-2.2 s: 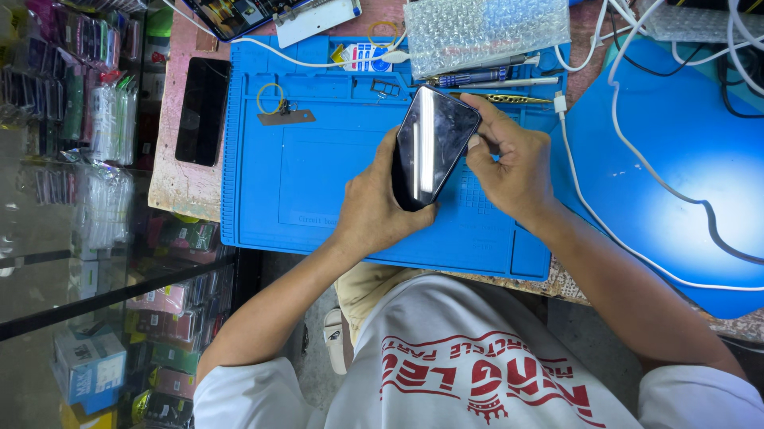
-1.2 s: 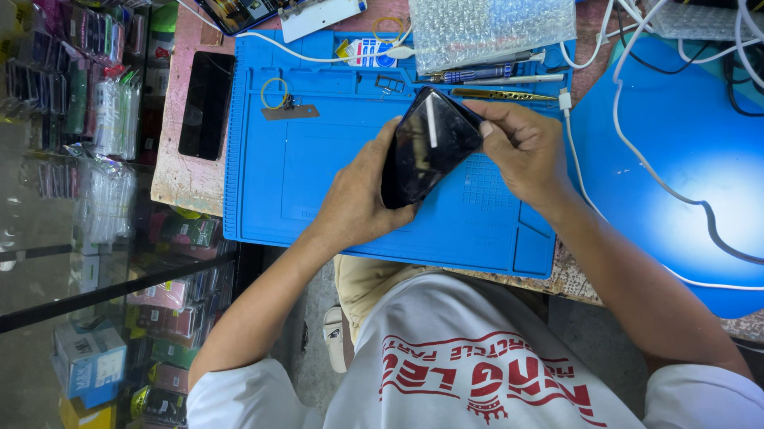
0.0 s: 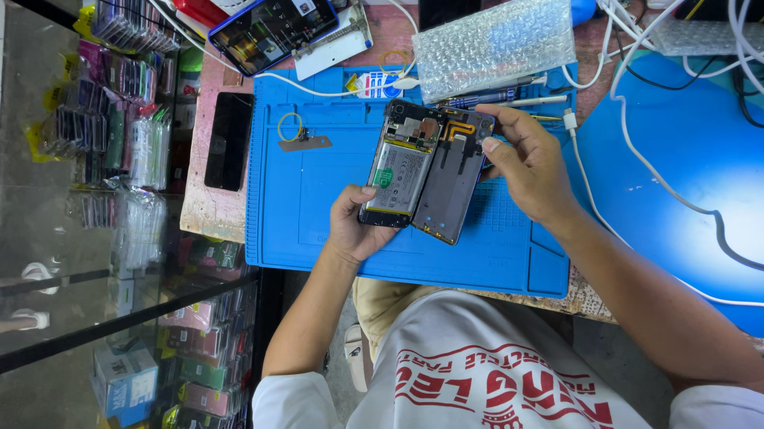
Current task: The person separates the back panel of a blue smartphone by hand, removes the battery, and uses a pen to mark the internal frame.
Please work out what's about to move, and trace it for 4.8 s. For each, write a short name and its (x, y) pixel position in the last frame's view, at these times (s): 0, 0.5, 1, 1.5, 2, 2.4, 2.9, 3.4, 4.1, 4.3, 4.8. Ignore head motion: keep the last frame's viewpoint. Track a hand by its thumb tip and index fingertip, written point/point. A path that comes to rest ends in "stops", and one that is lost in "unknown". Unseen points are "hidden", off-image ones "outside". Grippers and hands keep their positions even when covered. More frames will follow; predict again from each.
smartphone body with exposed battery: (400, 164) (399, 167) (392, 166) (386, 168) (397, 171) (391, 168) (350, 185) (340, 217) (448, 209) (454, 206) (457, 212)
black phone panel with orange flex cable: (454, 175) (456, 171) (457, 165) (465, 168) (469, 168) (466, 168) (451, 130) (346, 92) (332, 111) stops
left hand: (368, 189)/(407, 173) (367, 193)/(404, 171) (359, 195)/(398, 166) (360, 201)/(402, 157) (374, 206)/(400, 165) (369, 200)/(396, 163) (292, 200)/(348, 176) (307, 228)/(339, 208) (435, 234)/(443, 216) (443, 283)/(465, 261) (433, 244)/(408, 183)
right hand: (489, 141)/(481, 110) (492, 140)/(481, 108) (498, 136)/(486, 104) (508, 130)/(501, 98) (512, 131)/(506, 101) (511, 130)/(506, 97) (508, 116)/(505, 92) (391, 99)/(391, 66) (472, 256)/(470, 195) (486, 242)/(476, 194) (465, 216)/(466, 197)

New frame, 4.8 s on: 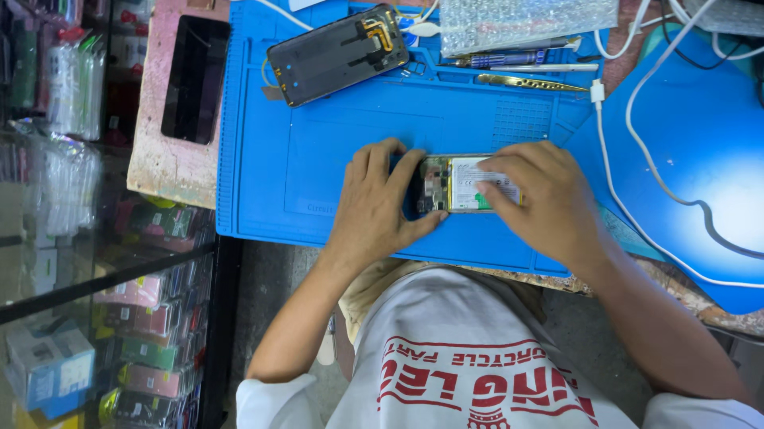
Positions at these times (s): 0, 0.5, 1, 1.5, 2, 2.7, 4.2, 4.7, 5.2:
smartphone body with exposed battery: (475, 185) (460, 184) stops
left hand: (444, 218)/(424, 149) (451, 230)/(403, 184) (447, 232)/(404, 189) (447, 235)/(400, 190) (447, 239)/(403, 190) (439, 232)/(401, 191) (438, 230)/(401, 190) (447, 238)/(401, 188) (446, 240)/(400, 189)
right hand: (482, 190)/(486, 169) (454, 194)/(455, 185) (433, 198)/(439, 189) (434, 197)/(439, 185) (436, 197)/(443, 187) (426, 204)/(434, 193) (427, 203)/(437, 196) (460, 215)/(441, 191) (457, 218)/(433, 194)

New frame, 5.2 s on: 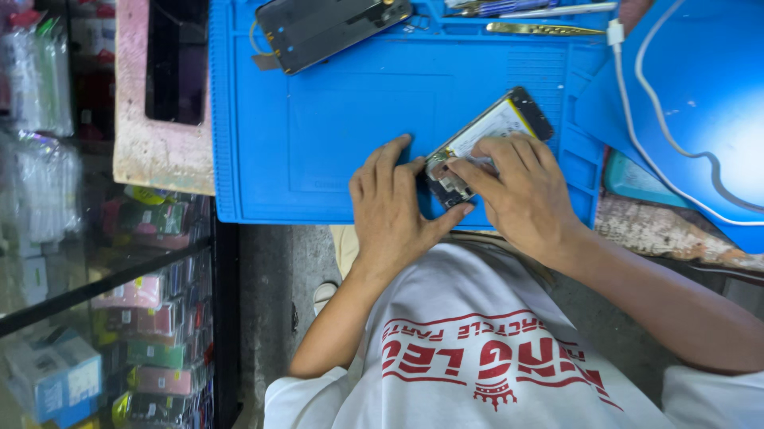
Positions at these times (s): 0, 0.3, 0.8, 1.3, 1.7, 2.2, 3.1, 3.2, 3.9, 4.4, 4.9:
smartphone body with exposed battery: (487, 148) (488, 145) (489, 135) (482, 147) (484, 149) (482, 155) (456, 137) (465, 118) (398, 92) (409, 92) (491, 120)
white charging cable: hidden hidden hidden (728, 295) (641, 236) (643, 189) (653, 170) (659, 171) (684, 183) (686, 192) (706, 187)
left hand: (471, 210)/(418, 161) (471, 211)/(429, 151) (458, 193)/(427, 128) (460, 195)/(428, 127) (457, 201)/(428, 136) (455, 205)/(435, 142) (434, 115)/(432, 110) (441, 111)/(443, 115) (421, 109)/(430, 89) (452, 119)/(447, 104) (489, 160)/(480, 133)
right hand: (480, 186)/(454, 163) (475, 196)/(453, 159) (579, 268)/(574, 250) (622, 289)/(622, 287) (646, 277)/(614, 248) (500, 152)/(499, 120) (495, 145)/(495, 141) (513, 127)/(504, 126) (552, 104)/(534, 73) (558, 93)/(542, 76) (515, 148)/(513, 136)

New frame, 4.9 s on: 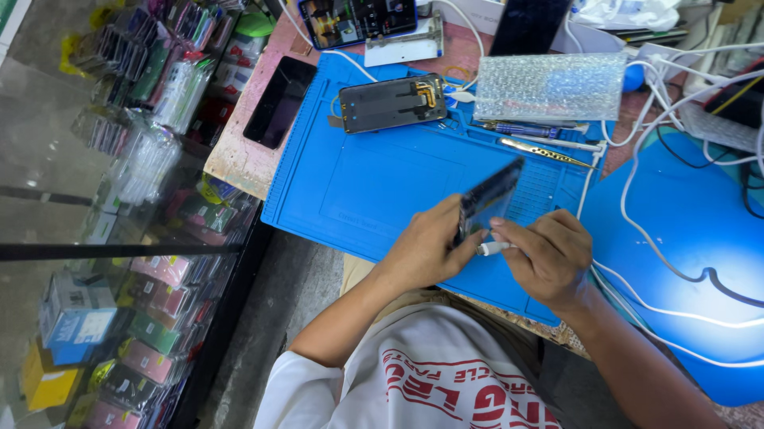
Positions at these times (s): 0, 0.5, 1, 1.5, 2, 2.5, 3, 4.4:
smartphone body with exposed battery: (487, 205) (499, 221) (498, 226) (500, 214) (503, 216) (499, 217) (503, 220) (486, 205)
white charging cable: (639, 298) (650, 307) (649, 307) (643, 306) (645, 304) (643, 306) (653, 307) (640, 303)
left hand: (479, 234)/(477, 212) (493, 260)/(498, 231) (492, 262)/(501, 233) (496, 251)/(490, 232) (496, 258)/(500, 231) (495, 257)/(496, 232) (492, 258)/(494, 228) (471, 191)/(483, 184)
right hand: (502, 232)/(498, 219) (502, 236)/(505, 221) (500, 227)/(512, 217) (504, 222)/(513, 212) (503, 218)/(514, 215) (499, 221)/(511, 212) (512, 216)/(546, 194) (500, 218)/(496, 206)

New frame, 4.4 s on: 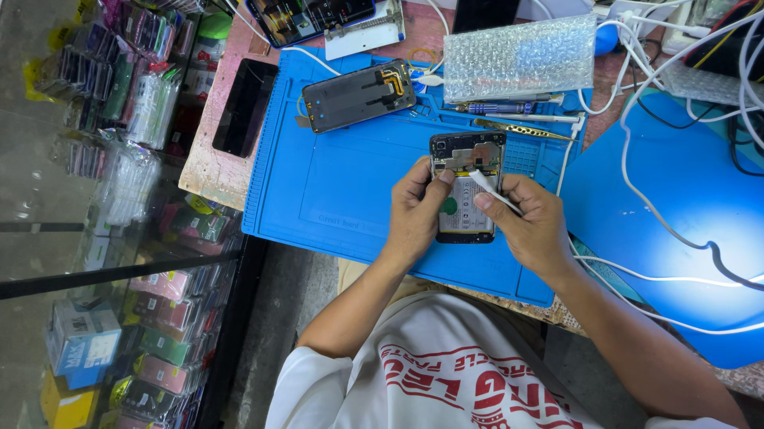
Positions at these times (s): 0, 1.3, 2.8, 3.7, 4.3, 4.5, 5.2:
smartphone body with exposed battery: (467, 188) (464, 192) (426, 158) (401, 151) (401, 156) (400, 158) (396, 162)
white charging cable: (633, 273) (627, 271) (631, 276) (668, 275) outside hidden hidden
white charging cable: (611, 288) (611, 288) (611, 288) (611, 288) (611, 288) (611, 288) (647, 268)
left hand: (450, 176)/(461, 167) (452, 175)/(458, 169) (420, 163)/(445, 171) (433, 170)/(441, 173) (433, 184)/(441, 187) stops
right hand: (483, 200)/(479, 188) (479, 204)/(475, 189) (472, 205)/(476, 190) (475, 225)/(475, 212) outside unknown

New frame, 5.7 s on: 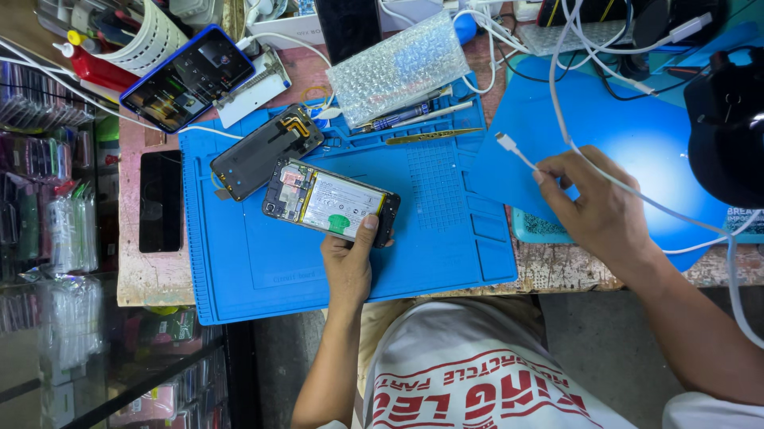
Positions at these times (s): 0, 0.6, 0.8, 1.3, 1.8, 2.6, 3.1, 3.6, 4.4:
smartphone body with exposed battery: (331, 204) (331, 203) (328, 204) (325, 207) (326, 209) (322, 213) (325, 212) (316, 215) (298, 228)
bubble-wrapped package: (398, 69) (398, 69) (398, 69) (398, 69) (384, 80) (382, 167) stops
white charging cable: (483, 92) (483, 92) (483, 92) (483, 92) (484, 77) (485, 52) (476, 93) (440, 129) (433, 149)
left hand: (371, 216)/(381, 215) (369, 218)/(379, 216) (368, 218)/(377, 215) (364, 216)/(373, 214) (363, 220)/(372, 214) (357, 220)/(368, 218) (360, 221)/(372, 219) (352, 220)/(361, 214) (315, 232)/(327, 215)
right hand: (539, 173)/(545, 167) (675, 350)/(690, 355) (689, 334)/(707, 340) (459, 196)/(444, 164) (444, 88)/(422, 63) (397, 46)/(400, 26) outside (475, 158)/(466, 144) (367, 236)/(373, 230)

